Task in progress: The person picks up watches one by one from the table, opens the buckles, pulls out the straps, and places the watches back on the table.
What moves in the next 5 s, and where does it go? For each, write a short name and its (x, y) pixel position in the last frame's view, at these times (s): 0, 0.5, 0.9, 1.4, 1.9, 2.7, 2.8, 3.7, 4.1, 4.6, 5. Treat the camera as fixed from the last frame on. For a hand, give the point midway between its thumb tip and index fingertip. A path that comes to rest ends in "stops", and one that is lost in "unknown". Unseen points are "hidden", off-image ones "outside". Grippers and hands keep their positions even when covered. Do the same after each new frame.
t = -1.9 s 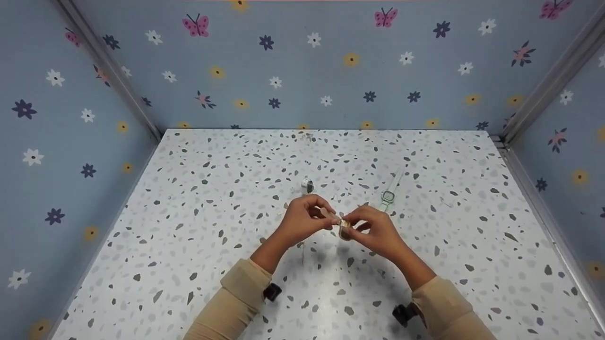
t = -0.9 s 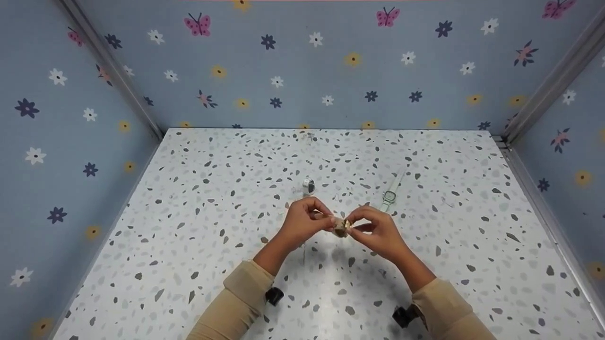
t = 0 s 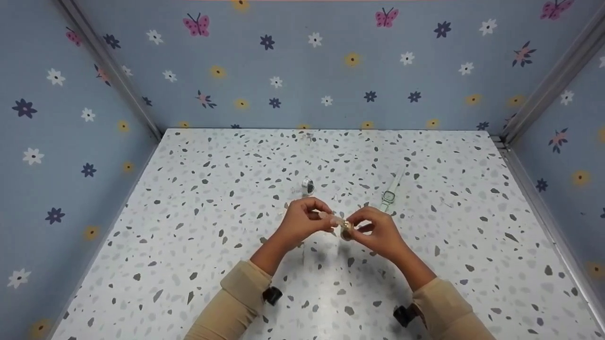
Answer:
left hand: (327, 213) (330, 213) (330, 213) (330, 215) (327, 210) (325, 203) (325, 203) (330, 219) (335, 223) (332, 222) (330, 222)

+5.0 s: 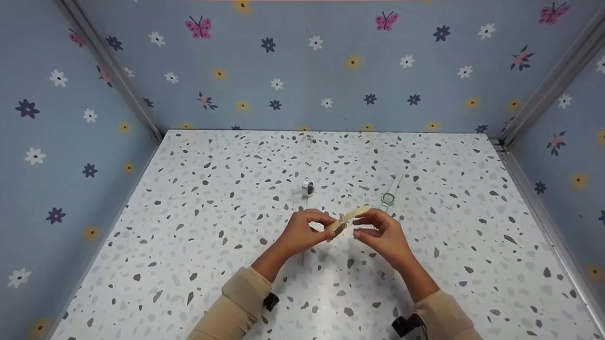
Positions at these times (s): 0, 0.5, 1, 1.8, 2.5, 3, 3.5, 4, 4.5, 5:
cream-strapped wristwatch: (339, 229) (338, 229) (340, 231) (341, 234) (340, 235) stops
right hand: (348, 219) (346, 217) (343, 216) (345, 222) (346, 224) (347, 223) (345, 224) (344, 229) stops

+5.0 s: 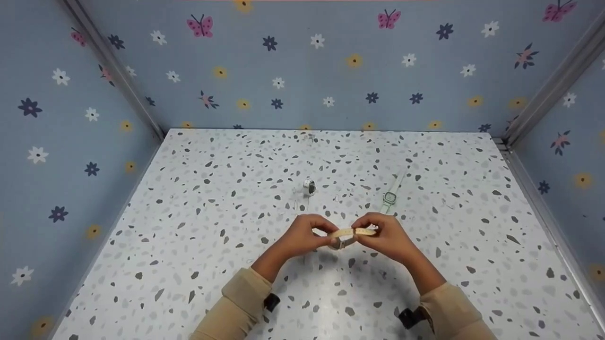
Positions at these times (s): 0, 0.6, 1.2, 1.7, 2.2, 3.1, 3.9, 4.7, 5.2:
cream-strapped wristwatch: (338, 239) (337, 238) (336, 236) (334, 236) (327, 230) (317, 217) (334, 222) stops
left hand: (332, 232) (330, 229) (328, 227) (325, 227) (316, 220) (310, 205) (318, 202) (327, 207) (323, 205)
right hand: (347, 229) (349, 226) (351, 223) (352, 223) (354, 221) (348, 223) (333, 218) stops

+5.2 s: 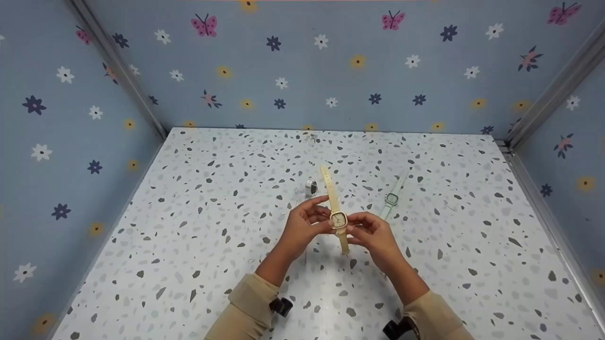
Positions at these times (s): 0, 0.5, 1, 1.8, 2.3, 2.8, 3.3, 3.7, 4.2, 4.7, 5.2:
cream-strapped wristwatch: (338, 220) (328, 218) (314, 221) (286, 213) (272, 213) (266, 214) (263, 220) (262, 219) (262, 226) stops
left hand: (326, 206) (316, 204) (302, 207) (274, 200) (259, 200) (253, 201) (252, 205) (251, 208) (255, 205) (264, 198) (279, 195)
right hand: (339, 219) (341, 223) (361, 214) (379, 208) (388, 203) (401, 198) (404, 196) (405, 195) (401, 197) (387, 202) (377, 205)

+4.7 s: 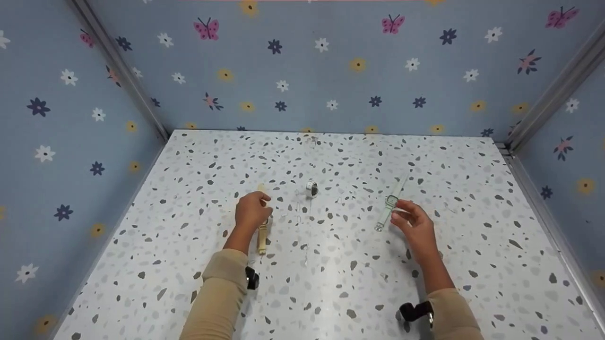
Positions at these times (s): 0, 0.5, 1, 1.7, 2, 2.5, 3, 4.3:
white-strapped wristwatch: (312, 190) (312, 190) (312, 190) (312, 190) (312, 189) (318, 197) (328, 207) (339, 216)
left hand: (264, 200) (280, 197) (293, 186) (305, 180) (305, 181) (305, 185) (313, 191) (327, 206)
right hand: (388, 204) (377, 207) (365, 210) (350, 209) (345, 208) (342, 205) (343, 202) (335, 211)

